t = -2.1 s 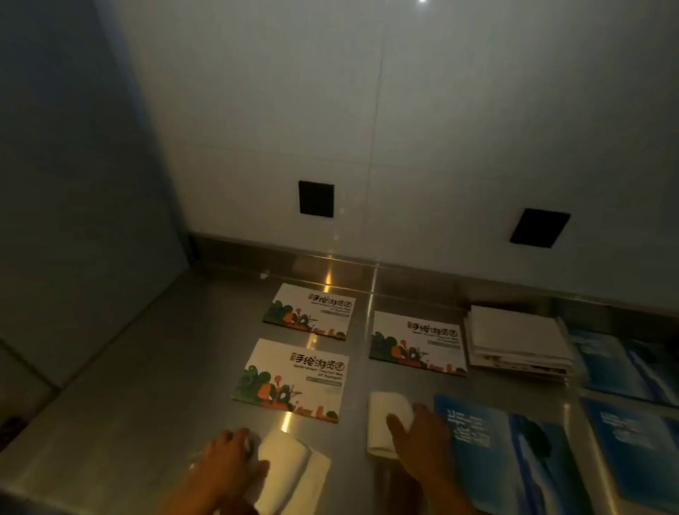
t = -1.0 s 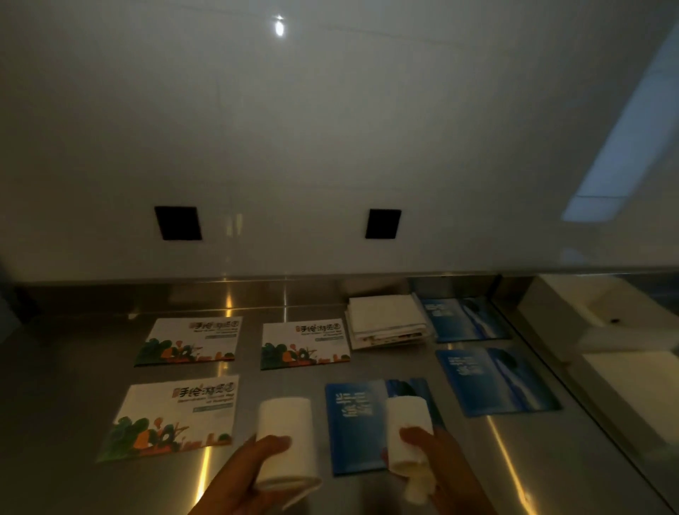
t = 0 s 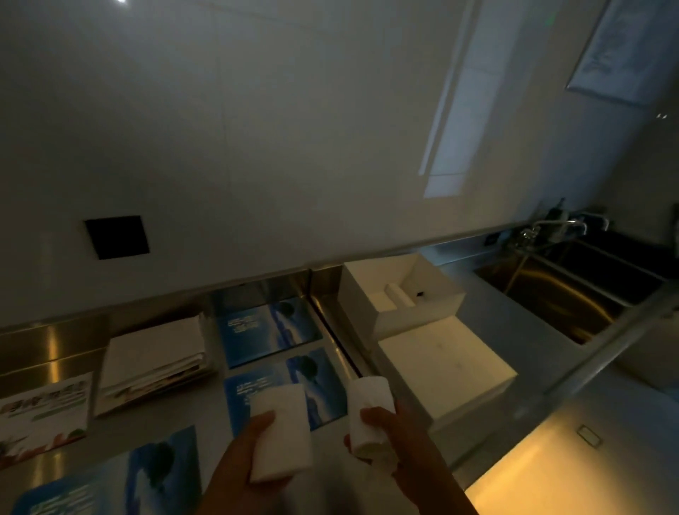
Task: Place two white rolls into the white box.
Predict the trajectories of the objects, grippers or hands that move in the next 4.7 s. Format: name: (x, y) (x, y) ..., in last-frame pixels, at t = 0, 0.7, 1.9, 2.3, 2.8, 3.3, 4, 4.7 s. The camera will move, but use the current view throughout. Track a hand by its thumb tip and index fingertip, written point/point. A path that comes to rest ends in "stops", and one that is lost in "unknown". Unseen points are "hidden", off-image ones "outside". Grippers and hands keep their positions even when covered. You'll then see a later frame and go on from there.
wide white paper roll: (280, 431) (396, 366) (387, 282) (371, 289) (374, 298) (369, 301) stops
narrow white paper roll: (371, 416) (471, 363) (428, 277) (408, 289) (397, 315) (391, 322) stops
left hand: (283, 417)/(285, 417) (405, 357)/(400, 357) (397, 268)/(387, 272) (381, 279)/(365, 279) (372, 289)/(362, 276) (372, 297)/(360, 286) (381, 280)/(371, 272) (311, 347)/(306, 338)
right hand: (355, 421)/(364, 404) (460, 366)/(463, 359) (428, 270)/(422, 272) (407, 284)/(401, 285) (395, 311)/(389, 312) (385, 315)/(378, 316) (396, 302)/(396, 303) (350, 343)/(349, 339)

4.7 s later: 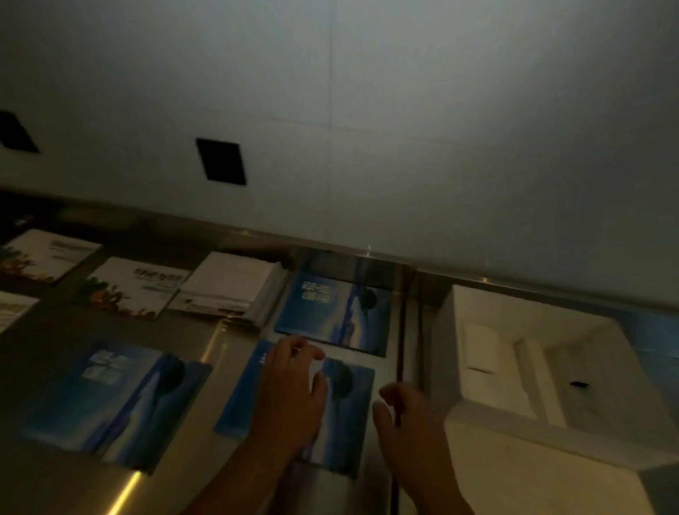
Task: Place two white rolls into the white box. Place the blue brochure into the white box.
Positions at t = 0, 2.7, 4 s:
blue brochure: (119, 404) (227, 344) (532, 289)
blue brochure: (318, 409) (507, 396) (526, 369)
left hand: (322, 371)/(323, 357) (160, 382)/(155, 358) (484, 311)/(475, 286)
right hand: (372, 403)/(375, 396) (607, 405)/(598, 408) (606, 344)/(595, 343)

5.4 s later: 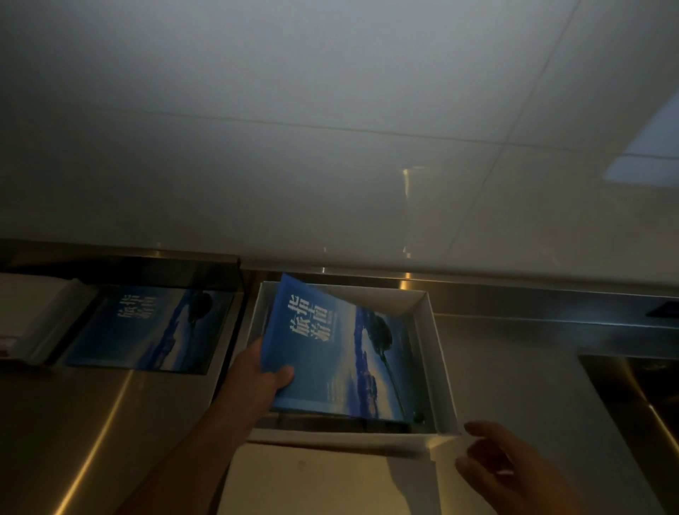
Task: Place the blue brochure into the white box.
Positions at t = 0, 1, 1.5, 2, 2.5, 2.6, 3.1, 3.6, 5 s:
blue brochure: (345, 356) (326, 363) stops
blue brochure: (151, 329) (151, 329) (151, 329) (151, 329) (150, 330) (147, 329) outside outside outside
left hand: (292, 370)/(285, 340) (289, 376)/(282, 330) (8, 411)/(28, 370) outside outside outside outside outside outside
right hand: (462, 480)/(458, 430) (359, 486)/(378, 451) (84, 504)/(45, 511) (154, 359)/(189, 362) (144, 356)/(221, 345) (151, 357)/(207, 349) outside/(75, 382) outside outside

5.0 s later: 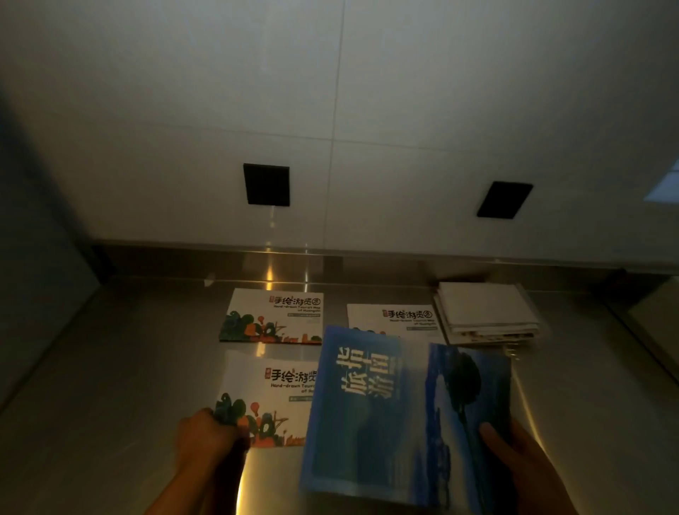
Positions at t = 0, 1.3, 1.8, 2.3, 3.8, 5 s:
blue brochure: (408, 419) outside outside outside outside outside
colorful tourist map brochure: (274, 399) (506, 414) (580, 393) outside outside outside
left hand: (248, 432)/(236, 435) (514, 437)/(494, 423) (594, 412)/(572, 398) outside outside outside
right hand: (476, 421)/(475, 396) outside outside outside outside outside

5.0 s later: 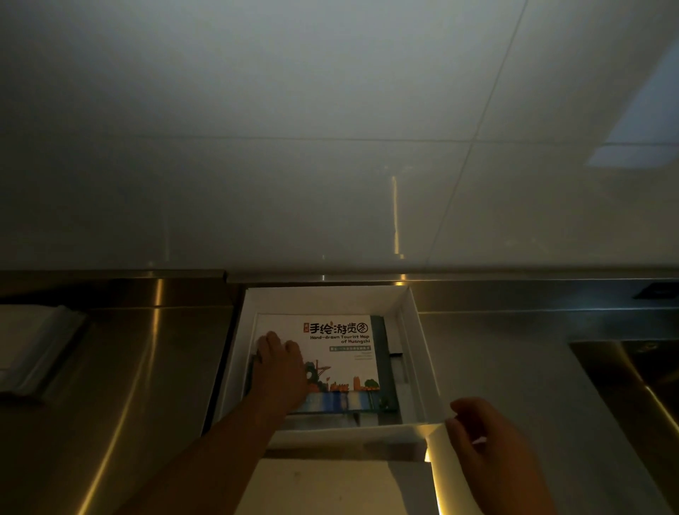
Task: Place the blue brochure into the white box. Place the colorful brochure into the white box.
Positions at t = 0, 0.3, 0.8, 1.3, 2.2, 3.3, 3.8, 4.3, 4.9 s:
left hand: (316, 380)/(290, 339) (212, 424)/(219, 376) outside outside outside outside outside outside outside
right hand: (445, 428)/(444, 416) (331, 446)/(342, 394) outside/(48, 482) outside outside outside outside outside outside

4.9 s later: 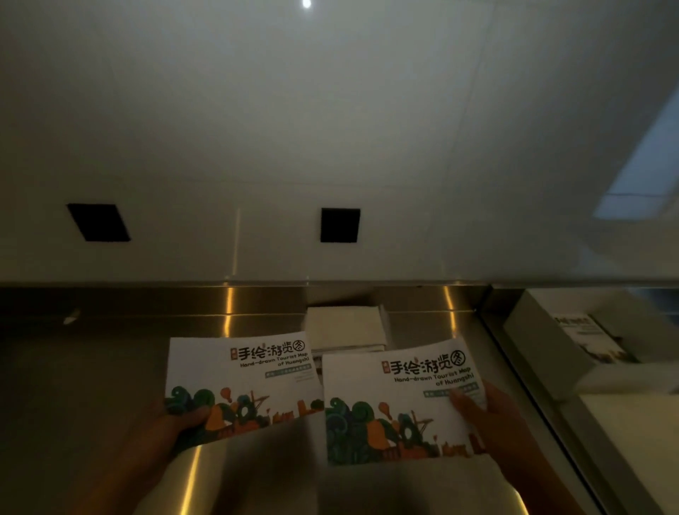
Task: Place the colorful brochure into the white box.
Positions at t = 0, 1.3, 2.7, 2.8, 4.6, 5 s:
colorful tourist map brochure: (244, 387) (487, 446) (495, 329) (495, 325) (586, 333) (586, 333)
colorful tourist map brochure: (403, 404) (678, 462) (618, 315) (590, 323) hidden hidden
left hand: (208, 412)/(212, 401) (470, 482)/(455, 461) unknown
right hand: (452, 391)/(443, 394) outside (661, 311)/(658, 306) (627, 321)/(622, 317) outside outside

